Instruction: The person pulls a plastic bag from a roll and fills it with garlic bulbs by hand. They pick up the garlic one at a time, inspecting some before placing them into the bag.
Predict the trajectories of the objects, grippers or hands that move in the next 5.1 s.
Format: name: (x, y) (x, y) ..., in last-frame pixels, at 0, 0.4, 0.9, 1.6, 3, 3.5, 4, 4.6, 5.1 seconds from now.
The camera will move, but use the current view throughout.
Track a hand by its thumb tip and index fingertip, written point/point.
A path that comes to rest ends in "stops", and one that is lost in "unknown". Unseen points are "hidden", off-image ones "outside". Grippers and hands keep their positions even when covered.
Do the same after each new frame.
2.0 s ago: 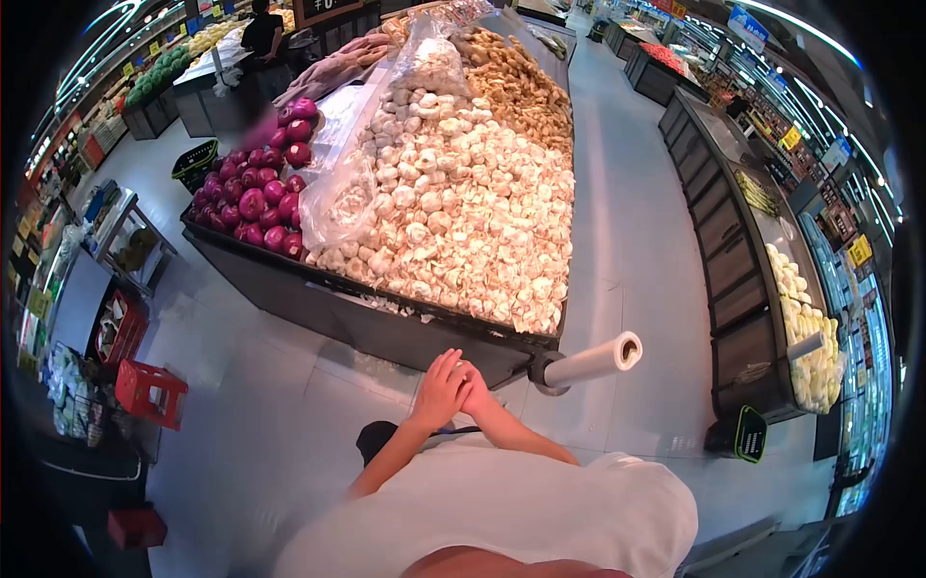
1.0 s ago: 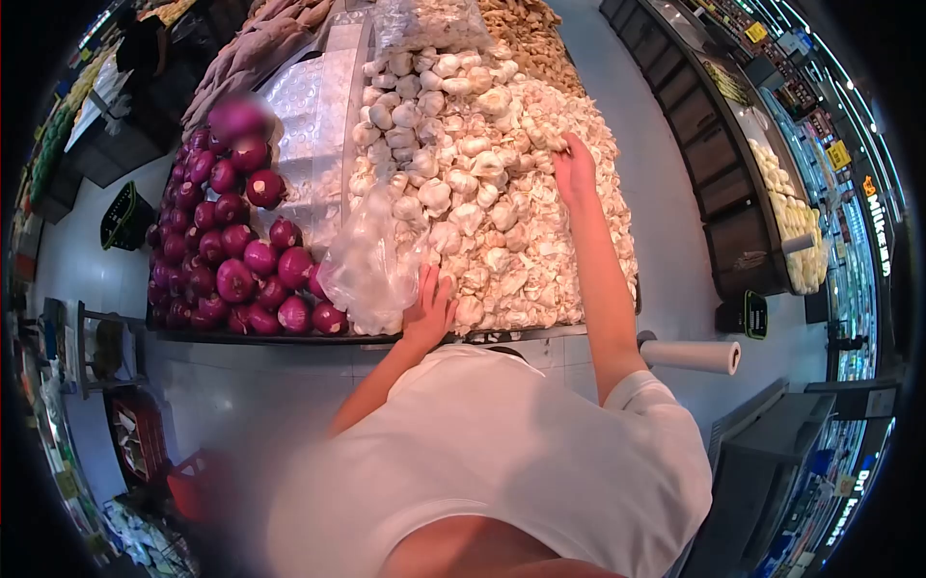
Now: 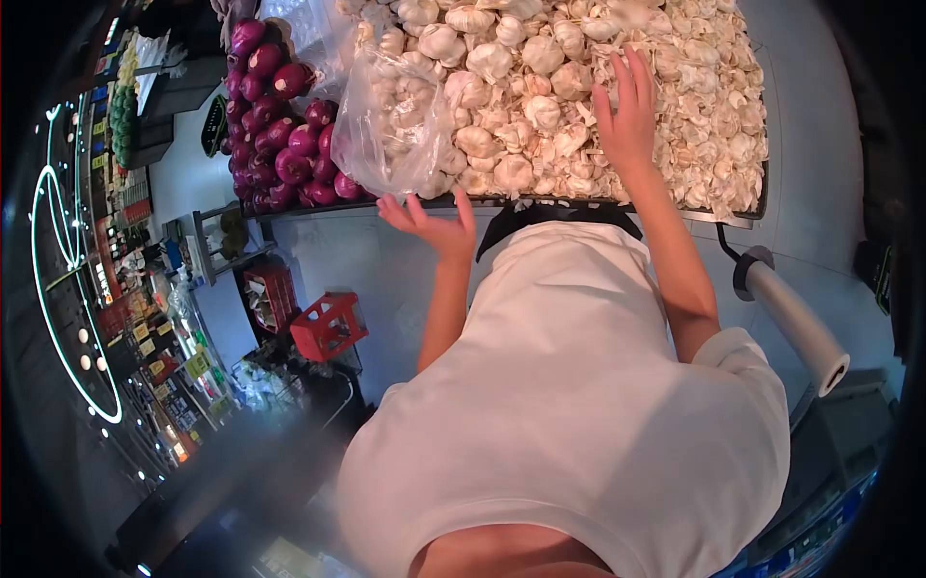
clear plastic bag: (394, 123) (394, 124) (366, 142) (371, 221) (427, 134) (419, 129) (431, 153) (444, 157) (429, 139)
white garlic bulb: (543, 55) (543, 55) (543, 55) (543, 55) (543, 55) (536, 51) (374, 115) hidden hidden
left hand: (457, 190)/(405, 193) (395, 161)/(364, 164) (318, 213)/(315, 218) (306, 274)/(314, 257) (398, 242)/(393, 206) (315, 158)/(303, 143) (357, 131)/(343, 110) (378, 180)/(367, 164) (376, 162)/(373, 151)
right hand: (596, 84)/(612, 56) (579, 162)/(587, 133) (555, 145)/(565, 116) (342, 219)/(332, 200) (536, 79)/(534, 37) (527, 65)/(534, 34) (369, 117)/(358, 97) (423, 196)/(400, 176) (464, 137)/(457, 115)

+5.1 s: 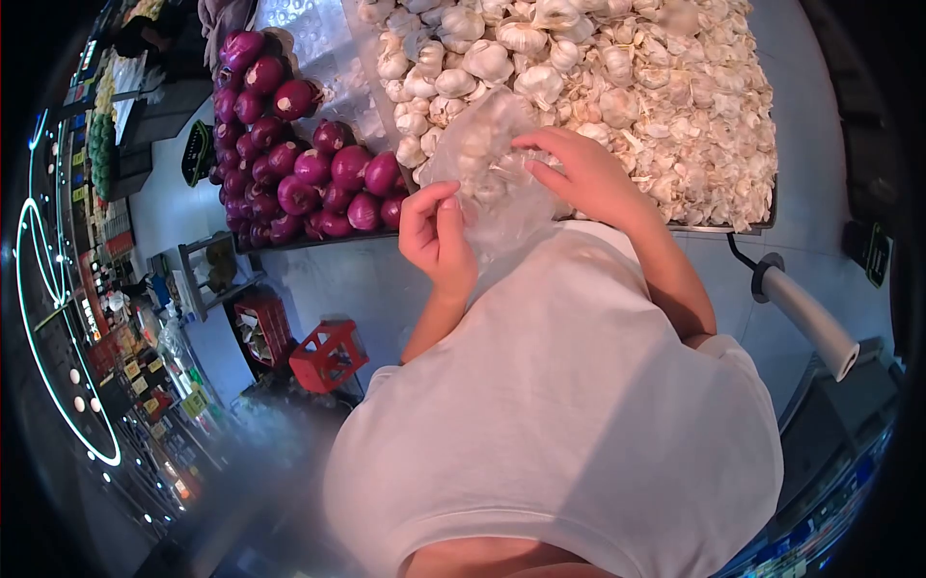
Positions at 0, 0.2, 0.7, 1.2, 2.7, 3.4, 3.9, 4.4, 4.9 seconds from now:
clear plastic bag: (489, 171) (495, 165) (493, 151) (513, 164) (541, 145) (471, 177) (424, 179) (397, 216) (437, 203)
left hand: (444, 199)/(441, 186) (453, 198)/(454, 184) (474, 195)/(464, 194) (543, 252)/(490, 250) (579, 239)/(518, 213) (469, 314)/(426, 254) (470, 313)/(437, 259) (420, 418)/(395, 351) (415, 375)/(387, 312)
right hand: (533, 171)/(521, 145) (534, 202)/(518, 175) (544, 173)/(554, 186) (563, 116)/(565, 85) (541, 102)/(548, 59) (474, 222)/(476, 203) (491, 217)/(470, 198) (510, 222)/(495, 202) (512, 184)/(503, 166)

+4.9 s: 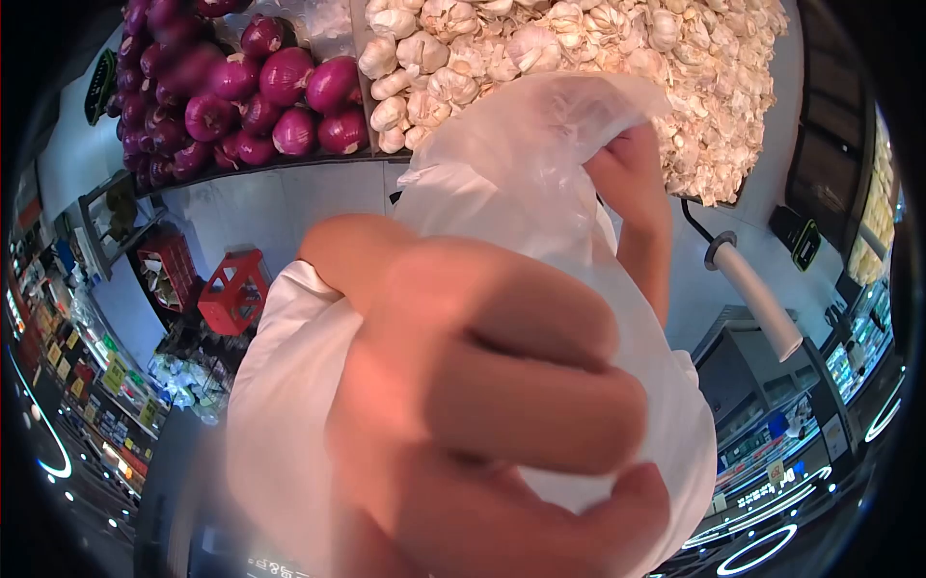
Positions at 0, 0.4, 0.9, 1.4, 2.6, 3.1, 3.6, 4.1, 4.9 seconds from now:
clear plastic bag: (521, 159) (569, 90) (528, 207) (475, 344) (490, 146) (529, 301) (510, 306) (540, 210) (523, 121)
white garlic bulb: hidden outside outside outside (623, 83) (558, 125) (540, 122) (522, 125) hidden
left hand: (626, 491)/(668, 463) (592, 218)/(613, 109) outside unknown
right hand: (560, 133)/(551, 107) outside outside outside (607, 95)/(624, 48) (540, 152)/(549, 88) (529, 159)/(536, 104) (531, 152)/(527, 111) (512, 162)/(494, 128)

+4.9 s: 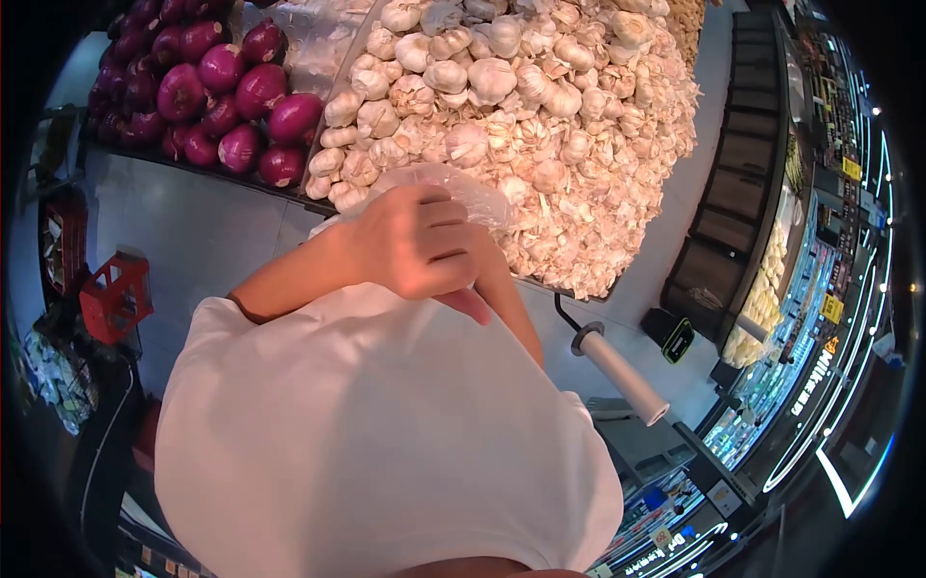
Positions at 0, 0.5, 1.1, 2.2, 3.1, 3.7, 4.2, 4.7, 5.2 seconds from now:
clear plastic bag: (456, 195) (462, 191) (462, 158) (482, 168) (457, 207) (472, 194) (461, 187) (443, 186) (443, 212)
white garlic bulb: (593, 104) (593, 104) (593, 104) (450, 221) hidden hidden hidden hidden hidden
large garlic bulb with stem: (560, 98) (560, 98) (560, 98) (560, 98) (560, 98) (560, 98) (545, 102) (590, 150) (488, 194)
left hand: (478, 312)/(426, 266) (461, 310)/(385, 262) (470, 195)/(457, 168) (416, 216)/(424, 206) (405, 246)/(404, 234) (415, 245)/(407, 236) (443, 190)/(422, 120) (422, 179)/(392, 117) (416, 175)/(439, 144)
right hand: (427, 229)/(421, 199) (457, 204)/(454, 175) (562, 104)/(594, 92) (456, 235)/(443, 196) (411, 199)/(409, 190) (515, 129)/(551, 94) (524, 110)/(555, 85) (550, 152)/(566, 120) (451, 192)/(442, 161)

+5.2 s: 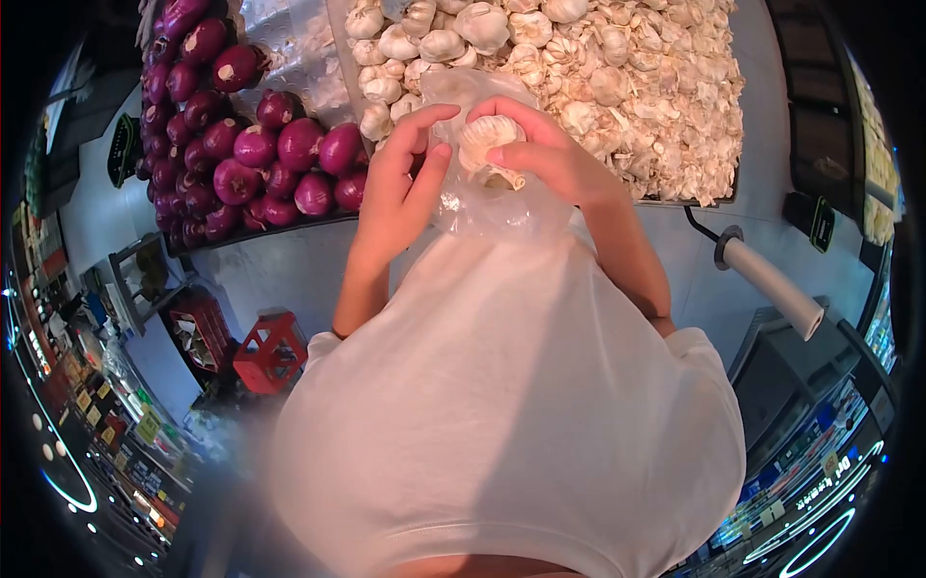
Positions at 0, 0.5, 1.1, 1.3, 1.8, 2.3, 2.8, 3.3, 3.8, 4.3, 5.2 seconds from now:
clear plastic bag: (492, 173) (458, 162) (454, 162) (458, 165) (463, 148) (473, 146) (462, 135) (455, 134) (448, 126) (452, 116) (454, 114)
white garlic bulb: hidden hidden hidden hidden hidden (605, 40) (599, 39) (457, 153) hidden hidden hidden
left hand: (447, 152)/(451, 113) (391, 152)/(393, 142) (370, 143)/(368, 139) (364, 149)/(363, 148) (359, 144)/(359, 145) (367, 145)/(372, 143) (375, 142)/(382, 136) (393, 145)/(407, 138) (384, 133)/(398, 130) (383, 127)/(396, 122) (384, 121)/(398, 116)
right hand: (482, 153)/(463, 127) (451, 179)/(427, 166) (480, 192)/(460, 174) (493, 184)/(483, 160) (516, 104)/(515, 68) (576, 66)/(600, 38) (588, 43)/(602, 26) (446, 173)/(430, 137) (451, 150)/(446, 130) outside outside

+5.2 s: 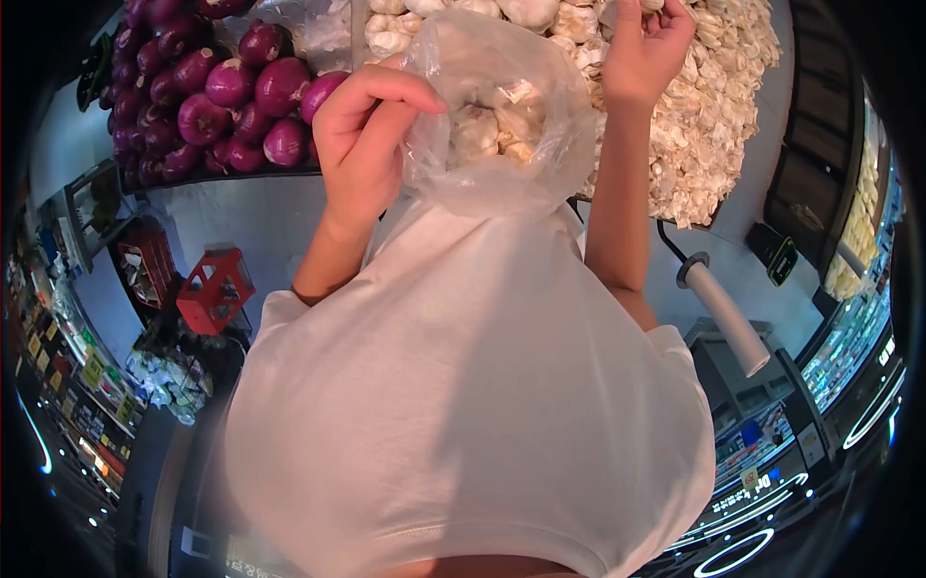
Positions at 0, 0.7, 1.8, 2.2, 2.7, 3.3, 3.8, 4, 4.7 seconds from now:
clear plastic bag: (495, 116) (512, 100) (502, 156) (498, 161) (493, 163) (481, 162) (478, 162) (479, 158) (480, 141)
white garlic bulb: hidden hidden hidden hidden hidden (616, 11) (624, 16) (631, 20) (458, 132)
left hand: (407, 101)/(429, 101) (437, 102)/(461, 106) (414, 153)/(435, 158) (408, 169)/(426, 175) (402, 170)/(422, 176) (393, 173)/(416, 178) (400, 170)/(421, 174) (402, 168)/(424, 174) (410, 171)/(429, 176)
right hand: outside (469, 157)/(462, 129) (491, 162)/(463, 127) (485, 158)/(475, 120) (573, 60)/(597, 31) (595, 14)/outside (596, 15)/(644, 3) (602, 20)/(640, 6) (470, 155)/(446, 115)

